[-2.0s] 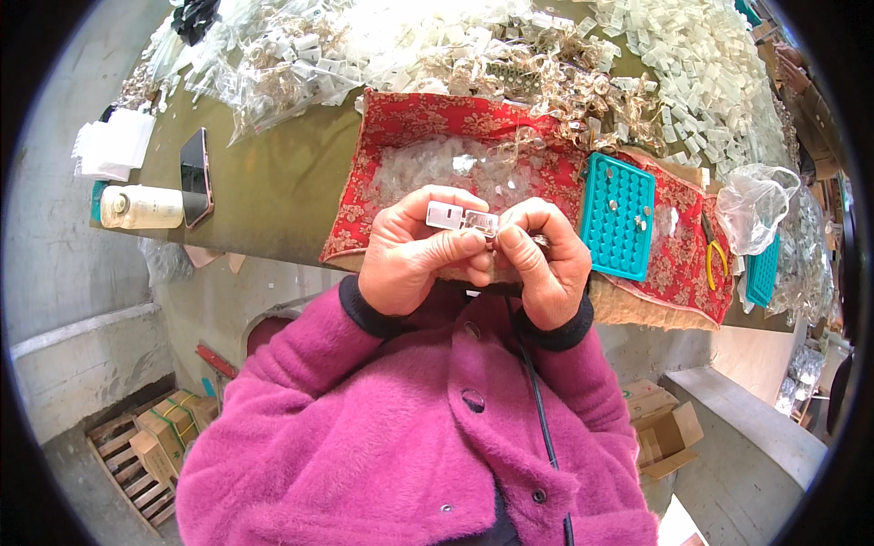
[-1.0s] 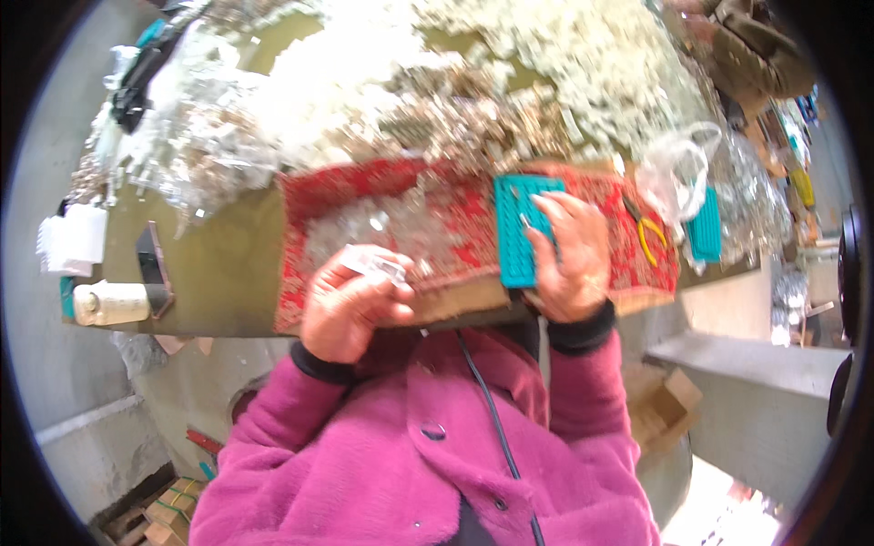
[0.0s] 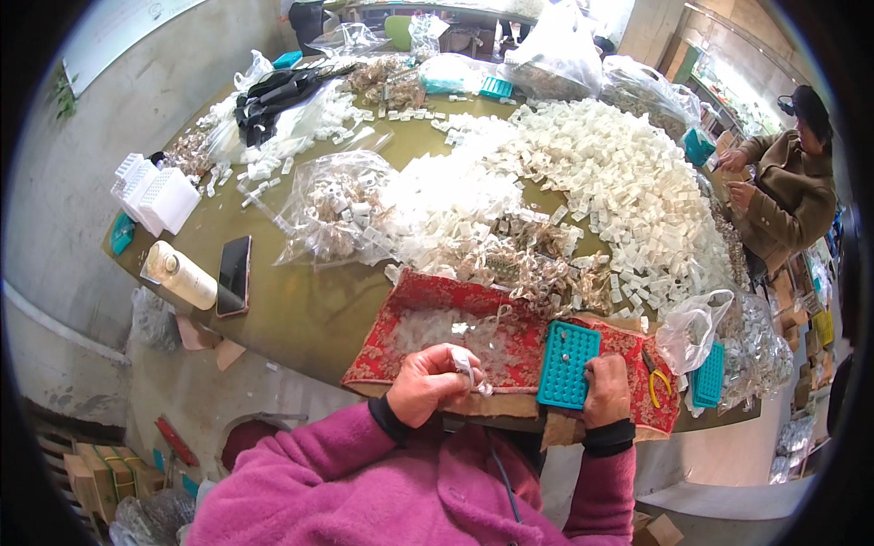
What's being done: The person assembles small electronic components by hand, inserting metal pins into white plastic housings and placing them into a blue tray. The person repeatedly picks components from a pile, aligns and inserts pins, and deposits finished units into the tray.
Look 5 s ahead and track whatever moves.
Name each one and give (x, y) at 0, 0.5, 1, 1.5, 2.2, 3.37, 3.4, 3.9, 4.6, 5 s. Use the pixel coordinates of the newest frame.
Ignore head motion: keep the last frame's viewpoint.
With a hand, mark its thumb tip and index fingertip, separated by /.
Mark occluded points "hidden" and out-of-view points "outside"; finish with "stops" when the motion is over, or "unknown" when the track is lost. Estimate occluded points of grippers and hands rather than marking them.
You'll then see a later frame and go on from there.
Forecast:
white plastic battery housing with LED wire: (463, 363) (470, 364) (473, 358) (461, 355) (453, 349) (473, 367) (474, 368) (456, 348) stops
small silver button cell: (566, 378) (539, 385) (487, 383) hidden hidden hidden hidden hidden hidden hidden
small silver button cell: hidden hidden hidden hidden hidden hidden hidden hidden (507, 365) (480, 377)
left hand: (466, 378)/(476, 363) (468, 379)/(480, 367) (470, 381)/(478, 359) (460, 373)/(470, 359) (451, 368)/(462, 352) (468, 388)/(474, 365) (468, 388)/(475, 366) (451, 366)/(465, 357) stops
right hand: (591, 375)/(591, 367) (549, 382)/(542, 375) (487, 386)/(496, 378) (515, 365)/(510, 346) (515, 364)/(521, 342) (486, 380)/(484, 368) (486, 379)/(484, 368) (512, 372)/(512, 353) (505, 370)/(503, 353) (481, 383)/(478, 374)

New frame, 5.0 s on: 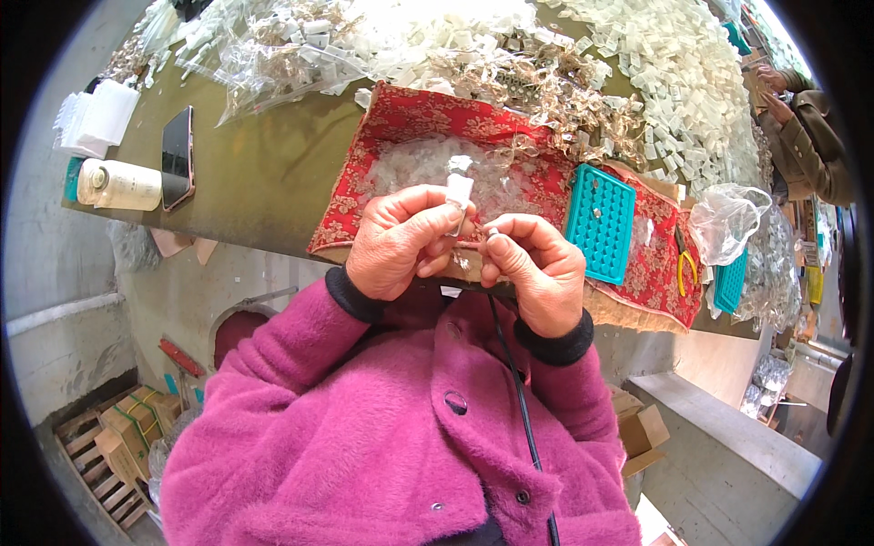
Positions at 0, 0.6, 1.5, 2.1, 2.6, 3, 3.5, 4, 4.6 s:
white plastic battery housing with LED wire: (457, 198) (465, 194) (464, 214) (456, 203) (447, 194) (469, 195) (468, 182) (470, 171) (479, 178)
left hand: (449, 211)/(467, 207) (463, 227)/(473, 199) (462, 239)/(470, 222) (448, 223)/(459, 207) (440, 207)/(454, 204) (458, 212)/(468, 196) (460, 197)/(471, 196) (469, 195)/(478, 184) (464, 200)/(481, 189)
right hand: (494, 241)/(488, 227) (495, 237)/(490, 234) (472, 229)/(472, 245) (468, 213)/(464, 224) (461, 211)/(456, 219) (475, 213)/(468, 228) (486, 203)/(472, 220) (485, 205)/(480, 198) (472, 211)/(467, 193)

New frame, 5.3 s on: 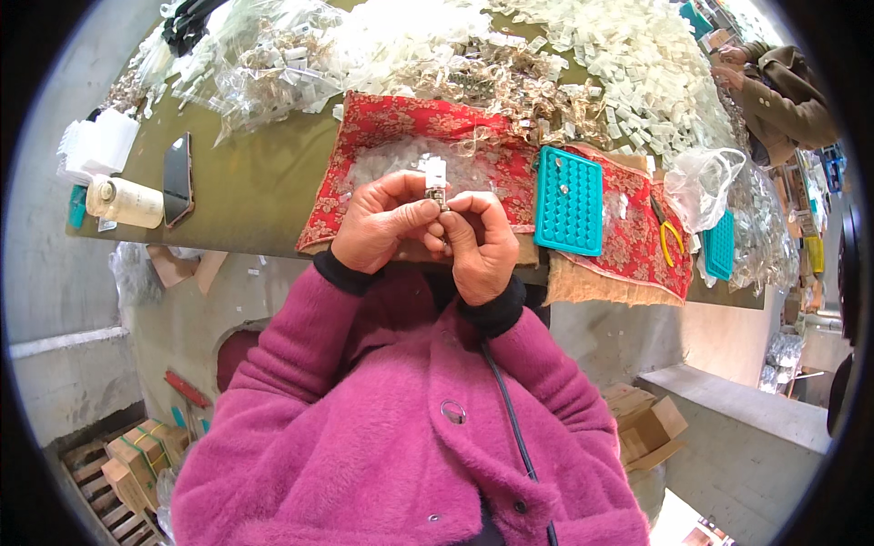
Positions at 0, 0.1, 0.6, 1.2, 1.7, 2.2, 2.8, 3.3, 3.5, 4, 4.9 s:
white plastic battery housing with LED wire: (436, 183) (430, 181) (443, 189) (432, 202) (420, 196) (420, 211) (425, 226) (443, 223) (444, 223) (416, 197) (437, 196)
left hand: (428, 204)/(442, 185) (428, 206)/(442, 186) (442, 215)/(440, 187) (433, 224)/(434, 201) (426, 217)/(427, 205) (433, 242)/(431, 200) (415, 232)/(425, 205) (439, 233)/(445, 210) (444, 233)/(452, 205) (409, 211)/(403, 185) (430, 207)/(419, 177)
right hand: (444, 216)/(452, 208) (446, 216)/(452, 209) (459, 208)/(453, 212) (447, 211)/(448, 222) (442, 208)/(441, 217) (434, 221)/(418, 237) (444, 217)/(428, 239) (443, 222)/(443, 244) (453, 219)/(445, 237) (478, 204)/(489, 178) (479, 191)/(486, 184)

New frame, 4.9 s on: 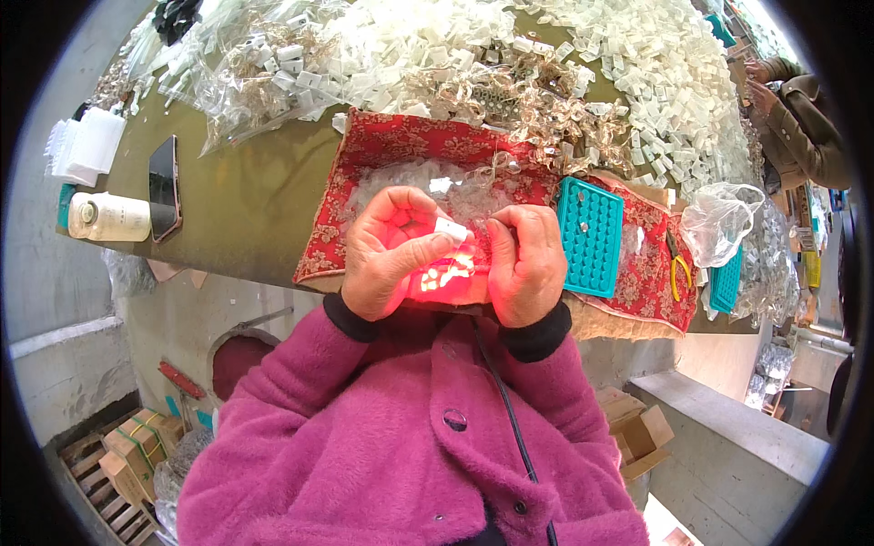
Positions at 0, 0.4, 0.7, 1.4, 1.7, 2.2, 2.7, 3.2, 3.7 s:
small clear plastic tab: (483, 224) (487, 220) (476, 224) (475, 224) (475, 222) (464, 225) (462, 225) (467, 222) (462, 235)
left hand: (441, 244)/(429, 207) (447, 249)/(439, 218) (449, 253)/(444, 221) (447, 252)/(445, 217) (443, 247)/(443, 217) (428, 236)/(437, 216) (428, 226)/(441, 206) (427, 228)/(440, 208) (433, 234)/(444, 218)
right hand: (494, 223)/(502, 217) (491, 224)/(492, 206) (487, 227)/(488, 217) (487, 230)/(489, 210) (475, 233)/(483, 216) (470, 233)/(475, 226) (469, 233)/(479, 224) (474, 234)/(479, 222) (461, 242)/(471, 236)

